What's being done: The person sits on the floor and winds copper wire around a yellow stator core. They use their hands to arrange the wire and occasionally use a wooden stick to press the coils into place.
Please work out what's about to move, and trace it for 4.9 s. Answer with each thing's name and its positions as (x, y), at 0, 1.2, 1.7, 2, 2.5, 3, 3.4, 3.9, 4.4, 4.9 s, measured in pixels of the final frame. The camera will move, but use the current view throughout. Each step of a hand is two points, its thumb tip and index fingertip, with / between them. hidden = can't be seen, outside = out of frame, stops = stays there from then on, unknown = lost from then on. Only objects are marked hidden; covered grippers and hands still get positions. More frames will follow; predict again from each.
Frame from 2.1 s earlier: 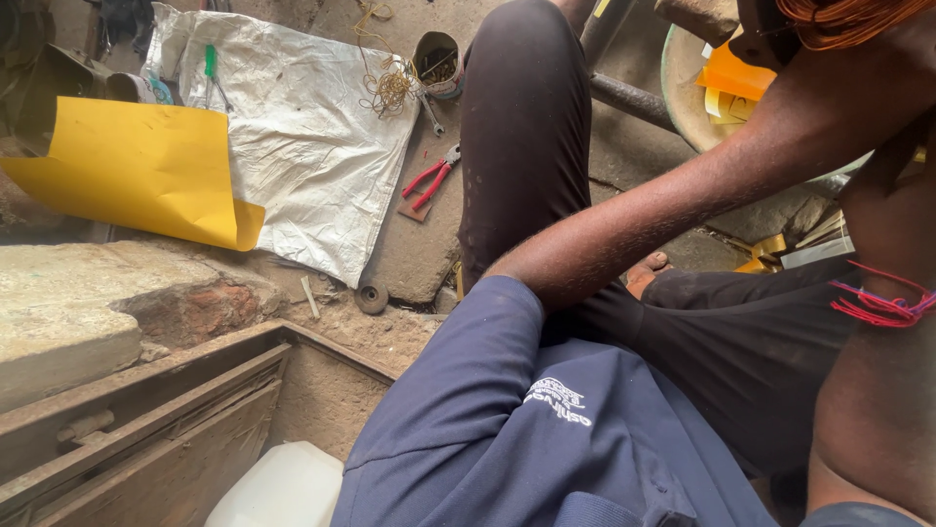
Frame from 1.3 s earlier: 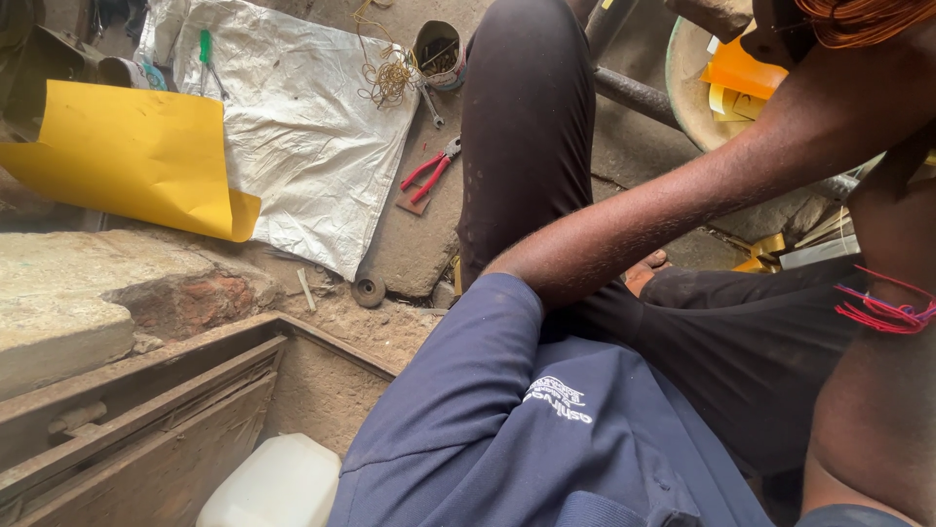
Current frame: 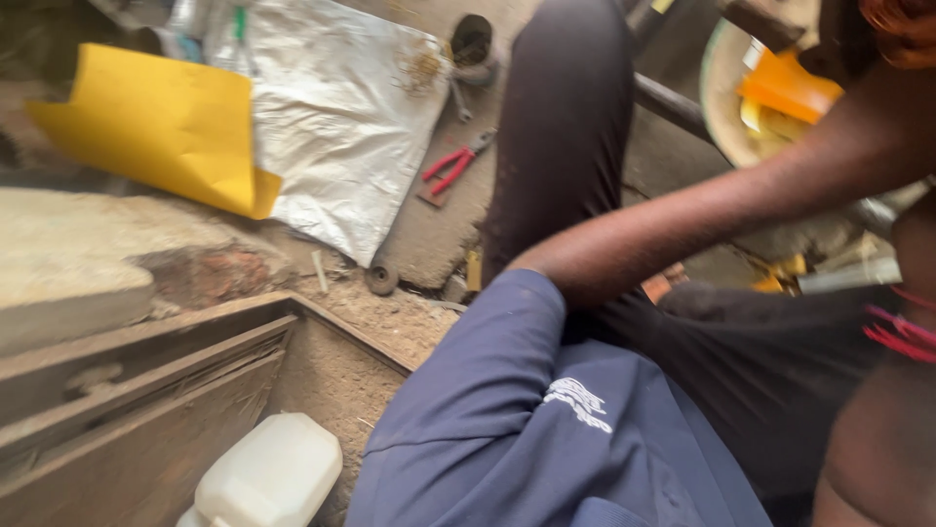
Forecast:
copper wire coils on yellow stator: (904, 26) (878, 47) (919, 51) outside outside outside outside (918, 79) (911, 83) outside
left hand: outside outside (935, 154)/outside (934, 117)/outside outside outside outside (887, 97)/outside (903, 98)/outside outside

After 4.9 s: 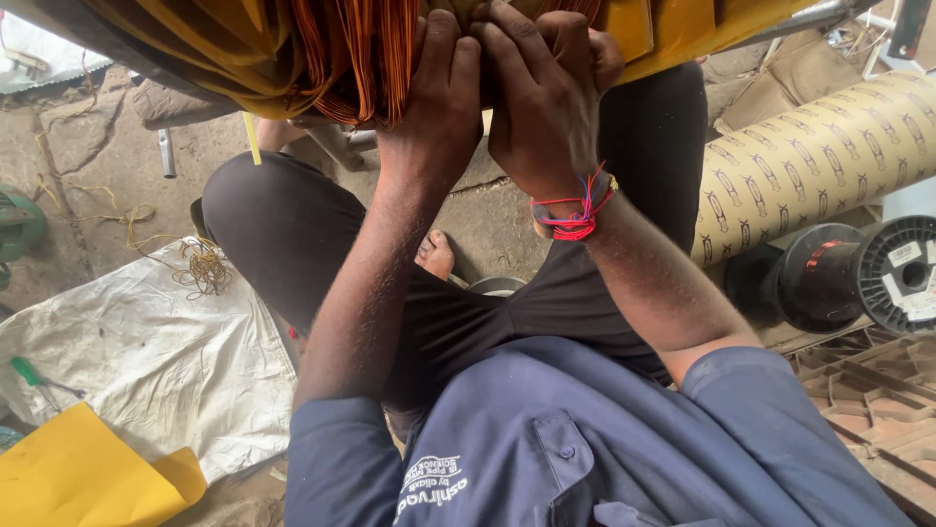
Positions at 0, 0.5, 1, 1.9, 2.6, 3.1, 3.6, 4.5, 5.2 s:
copper wire coils on yellow stator: (431, 37) (433, 34) (435, 24) outside outside outside outside stops
left hand: (466, 62)/(465, 38) (468, 62)/(464, 35) (475, 66)/(471, 36) (497, 41)/(488, 8) (500, 49)/(489, 12) stops

